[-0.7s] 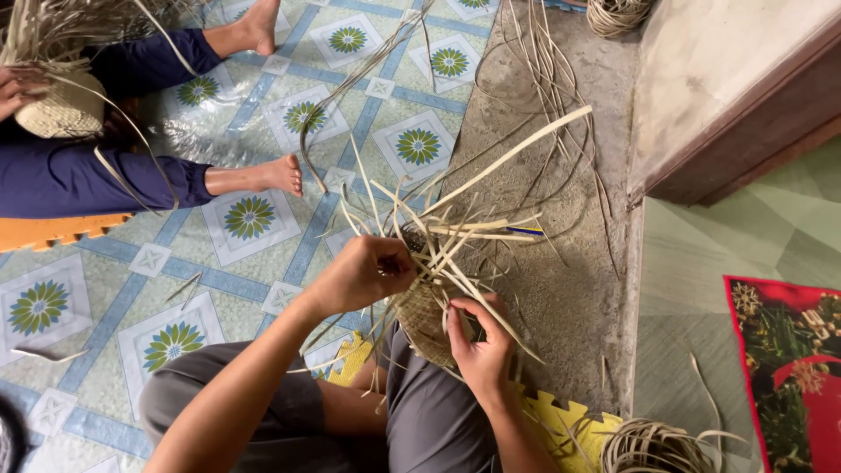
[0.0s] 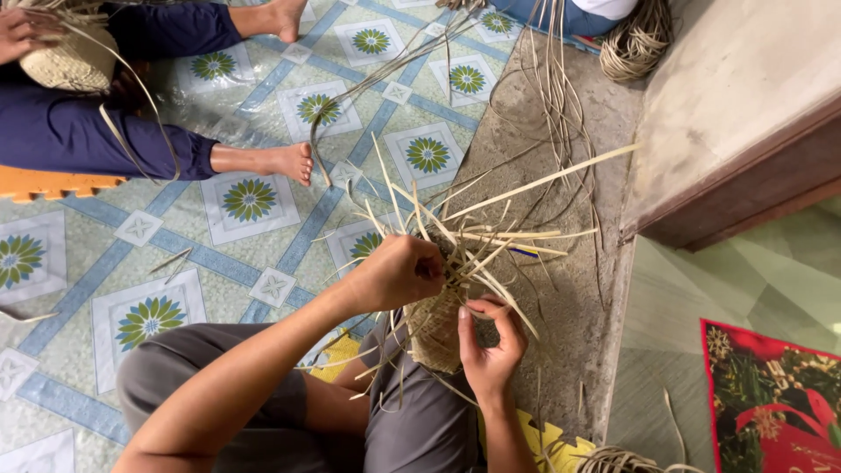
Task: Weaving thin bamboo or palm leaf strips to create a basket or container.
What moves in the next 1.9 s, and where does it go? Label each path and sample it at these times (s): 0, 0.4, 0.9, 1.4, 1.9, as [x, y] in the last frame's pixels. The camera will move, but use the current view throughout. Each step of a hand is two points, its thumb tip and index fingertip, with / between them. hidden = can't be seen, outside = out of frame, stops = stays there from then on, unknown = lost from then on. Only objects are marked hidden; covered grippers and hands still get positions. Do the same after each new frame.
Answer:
left hand: [431, 285]/[434, 283] [436, 285]/[442, 284] [459, 269]/[448, 287] [444, 284]/[452, 280] [448, 280]/[456, 280]
right hand: [464, 312]/[468, 303] [459, 308]/[466, 294] [456, 299]/[459, 289] [466, 288]/[462, 279] [471, 287]/[463, 280]

